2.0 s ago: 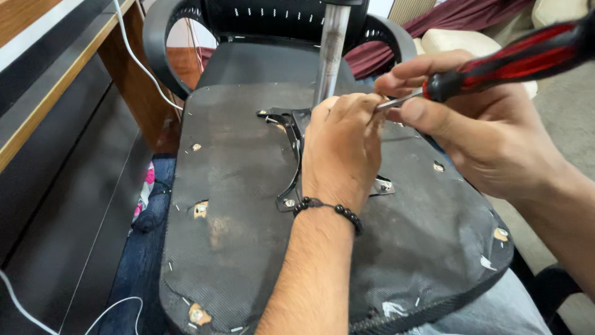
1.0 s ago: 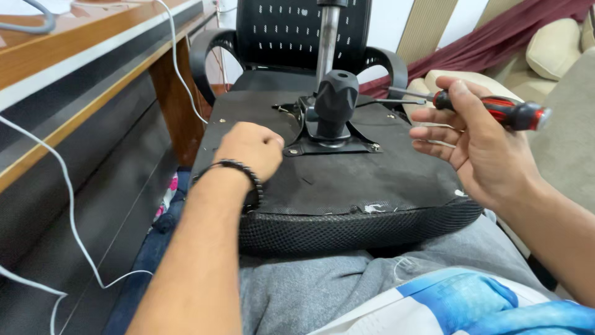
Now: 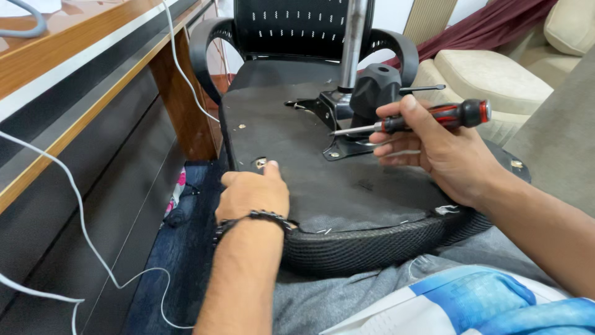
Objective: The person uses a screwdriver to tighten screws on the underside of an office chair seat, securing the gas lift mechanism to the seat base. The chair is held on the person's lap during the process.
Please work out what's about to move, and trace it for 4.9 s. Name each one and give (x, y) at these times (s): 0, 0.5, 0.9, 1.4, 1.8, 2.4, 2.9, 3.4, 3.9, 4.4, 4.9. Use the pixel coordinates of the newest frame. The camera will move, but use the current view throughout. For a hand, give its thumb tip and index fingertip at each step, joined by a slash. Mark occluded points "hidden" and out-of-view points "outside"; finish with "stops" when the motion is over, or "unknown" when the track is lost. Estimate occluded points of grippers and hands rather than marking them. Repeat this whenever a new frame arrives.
red and black screwdriver: (414, 120) (406, 137) (391, 120) (388, 116) (382, 109) (364, 112) (376, 118) (372, 116) (379, 125) (387, 139) (384, 119)
black chair seat with gas lift: (353, 163) (352, 170) (356, 180) (362, 184) (363, 189) (369, 191) (359, 193) (354, 190) (357, 190) stops
left hand: (270, 165)/(232, 186) (343, 163)/(343, 147) (352, 150)/(349, 154) (359, 153)/(357, 156) (359, 157)/(358, 154) (353, 154)/(349, 157) (351, 164)/(339, 169) (346, 163)/(335, 163) (351, 164)/(340, 161) (357, 165)/(351, 157) (351, 161)/(345, 158)
right hand: (411, 102)/(383, 116) (383, 122)/(366, 135) (366, 139)/(358, 125) (366, 136)/(359, 125) (365, 133)/(370, 139) (362, 148)/(371, 121) (356, 139)/(357, 139) (359, 138)/(349, 133) (387, 108)/(377, 107) (433, 37)/(441, 103) (407, 45)/(407, 50)

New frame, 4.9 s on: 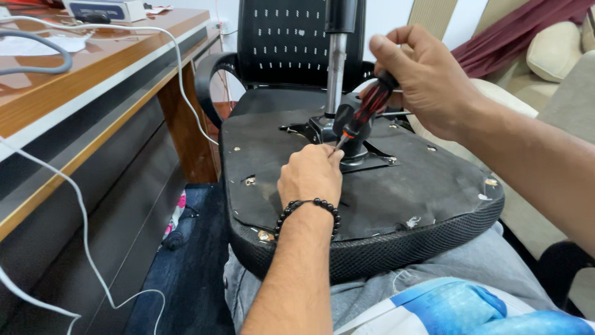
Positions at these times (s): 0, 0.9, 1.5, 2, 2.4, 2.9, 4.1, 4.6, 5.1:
red and black screwdriver: (366, 110) (345, 109) (350, 113) (348, 110) (352, 109) (334, 109) (343, 114) (345, 114) (354, 112)
left hand: (339, 153)/(335, 152) (334, 164)/(326, 151) (336, 158)/(328, 155) (332, 156)/(325, 153) (331, 155)/(320, 165) (328, 154)/(322, 159) (330, 154)/(324, 167) (332, 150)/(328, 164) (321, 160)/(325, 163)
right hand: (378, 39)/(382, 48) (341, 102)/(362, 46) (358, 75)/(375, 56) (376, 58)/(370, 49) (384, 56)/(370, 43) (361, 52)/(345, 62) (356, 74)/(371, 64) (342, 88)/(373, 54) (354, 87)/(388, 55)

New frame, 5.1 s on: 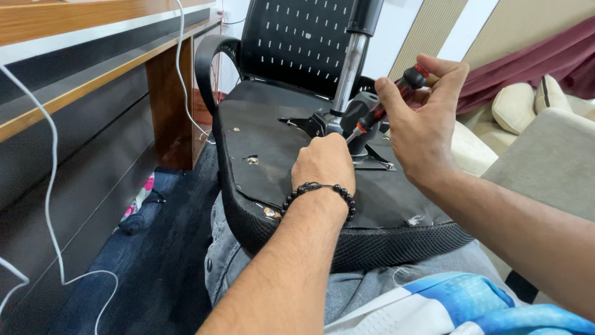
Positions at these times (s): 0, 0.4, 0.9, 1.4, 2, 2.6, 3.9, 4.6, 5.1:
red and black screwdriver: (378, 111) (359, 101) (356, 101) (367, 107) (356, 101) (360, 103) (347, 99) (350, 101) (356, 103)
left hand: (335, 153)/(336, 158) (335, 147)/(335, 150) (340, 141)/(337, 146) (346, 147)/(336, 149) (344, 138)/(332, 149) (341, 142)/(328, 151) (338, 146)/(332, 156) (337, 148)/(329, 161) (340, 152)/(331, 162)
right hand: (384, 86)/(422, 62) (363, 73)/(387, 45) (360, 88)/(381, 46) (347, 130)/(351, 132) (338, 134)/(332, 138) (338, 139)/(342, 138) (340, 137)/(327, 129) (341, 141)/(329, 134) (341, 136)/(334, 135)

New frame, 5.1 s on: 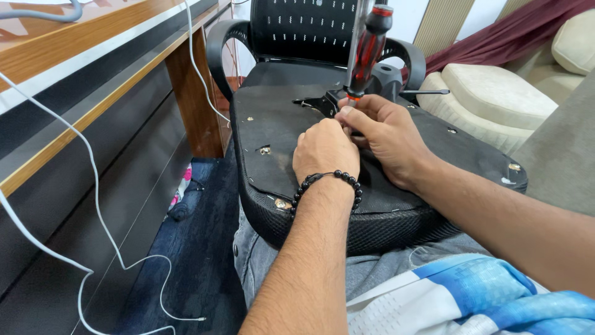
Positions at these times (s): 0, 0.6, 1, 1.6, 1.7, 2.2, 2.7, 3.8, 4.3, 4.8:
red and black screwdriver: (361, 73) (365, 76) (362, 74) (358, 72) (359, 74) (365, 74) (364, 73) (359, 77) (365, 75) (372, 78)
right hand: (347, 110)/(341, 110) (340, 112)/(353, 116) (346, 115)/(333, 113) (349, 114)/(341, 113) (344, 114)/(345, 115) (349, 115)/(336, 112) (349, 113)/(337, 115) (346, 118)/(333, 119) (345, 118)/(344, 120) (348, 116)/(348, 119)

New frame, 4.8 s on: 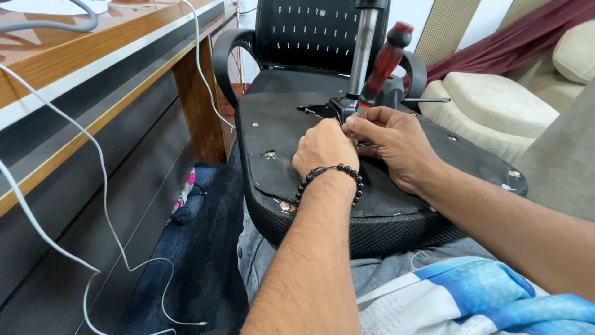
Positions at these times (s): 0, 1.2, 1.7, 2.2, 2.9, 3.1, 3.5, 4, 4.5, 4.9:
red and black screwdriver: (375, 83) (374, 82) (363, 76) (378, 80) (374, 79) (385, 83) (375, 79) (380, 84) stops
right hand: (352, 120)/(351, 123) (351, 117)/(355, 119) (352, 113)/(340, 114) (363, 111)/(347, 114) (356, 113)/(349, 117) (355, 114)/(359, 116) (359, 115)/(349, 116) (354, 120)/(343, 121) stops

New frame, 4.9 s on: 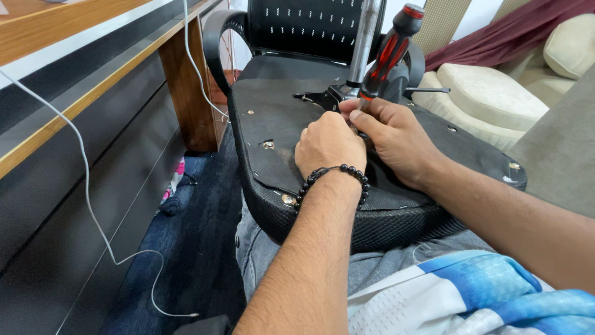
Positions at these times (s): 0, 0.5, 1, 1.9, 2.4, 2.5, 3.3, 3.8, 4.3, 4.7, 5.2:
red and black screwdriver: (377, 74) (374, 74) (377, 73) (385, 76) (389, 80) (384, 78) (374, 70) (374, 70) (369, 73) (371, 74) (366, 75)
right hand: (354, 114)/(340, 109) (352, 113)/(343, 115) (352, 112)/(340, 114) (353, 110)/(345, 116) (356, 112)/(345, 107) (359, 113)/(349, 105) (357, 108)/(346, 109) (356, 108)/(349, 114) (351, 111)/(350, 118) (352, 111)/(351, 117) (349, 113)/(349, 122)

